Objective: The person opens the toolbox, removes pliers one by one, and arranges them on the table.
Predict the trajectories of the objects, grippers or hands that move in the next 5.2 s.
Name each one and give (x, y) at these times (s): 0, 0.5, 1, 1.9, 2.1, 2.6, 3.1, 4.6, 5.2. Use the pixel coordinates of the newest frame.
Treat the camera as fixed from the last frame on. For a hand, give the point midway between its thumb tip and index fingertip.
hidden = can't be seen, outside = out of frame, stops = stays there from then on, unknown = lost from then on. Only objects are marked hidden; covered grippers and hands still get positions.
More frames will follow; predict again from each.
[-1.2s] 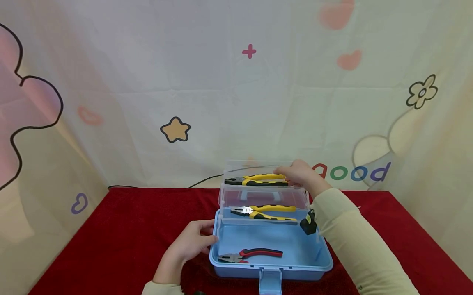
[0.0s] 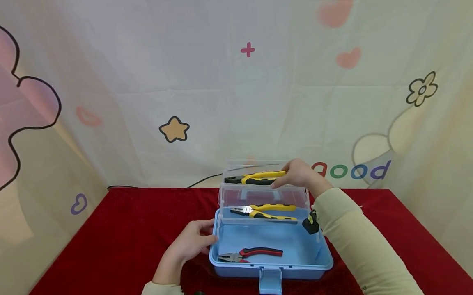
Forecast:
yellow and black pliers: (254, 179) (254, 178) (255, 179) (256, 177) (257, 178) (261, 178) (267, 175) (283, 179) (288, 182)
right hand: (276, 178) (273, 180) (270, 183) (266, 178) (267, 178) (274, 177) (279, 176) (296, 181) (300, 185)

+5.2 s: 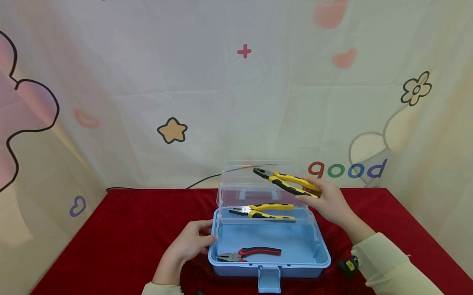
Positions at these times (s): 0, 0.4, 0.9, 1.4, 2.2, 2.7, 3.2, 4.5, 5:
yellow and black pliers: (285, 181) (287, 184) (291, 186) (295, 188) (303, 192) (311, 193) (317, 196) (335, 205) (338, 208)
right hand: (297, 185) (300, 187) (302, 190) (308, 192) (315, 197) (323, 200) (328, 202) (344, 212) (347, 215)

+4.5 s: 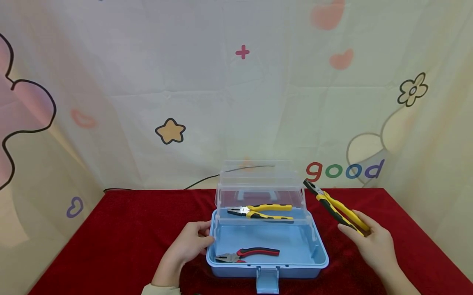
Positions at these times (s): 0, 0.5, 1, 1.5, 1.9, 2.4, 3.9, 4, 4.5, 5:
yellow and black pliers: (333, 206) (336, 209) (340, 210) (339, 213) (338, 215) (339, 219) (332, 225) (331, 226) (329, 228) (327, 230)
right hand: (341, 212) (345, 215) (347, 215) (346, 216) (345, 217) (345, 219) (337, 236) (337, 237) (333, 240) (329, 243)

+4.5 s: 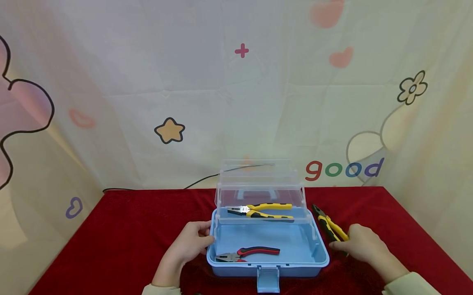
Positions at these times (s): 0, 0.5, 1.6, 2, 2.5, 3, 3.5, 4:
right hand: (333, 239) (330, 242) (327, 243) (329, 243) (330, 244) (329, 231) (326, 219) (322, 213)

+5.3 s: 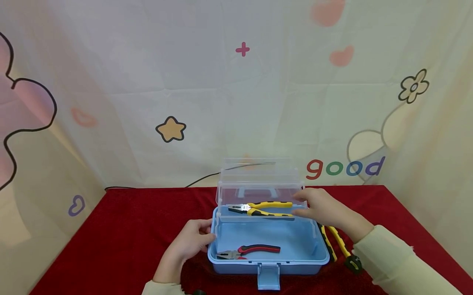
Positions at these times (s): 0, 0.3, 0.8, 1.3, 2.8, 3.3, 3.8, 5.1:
right hand: (290, 204) (285, 204) (282, 206) (283, 203) (281, 207) (281, 213) (280, 208) (281, 208)

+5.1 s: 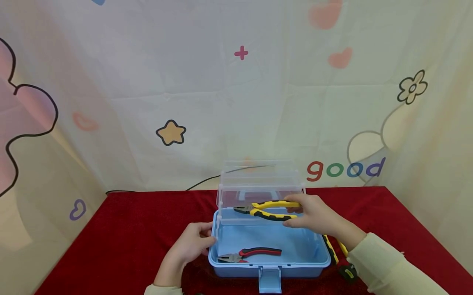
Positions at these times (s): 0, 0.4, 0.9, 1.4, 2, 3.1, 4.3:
yellow and black pliers: (266, 211) (269, 209) (272, 207) (278, 207) (283, 207) (299, 206) (313, 202)
right hand: (281, 210) (285, 209) (291, 207) (294, 209) (298, 210) (314, 211) (326, 208)

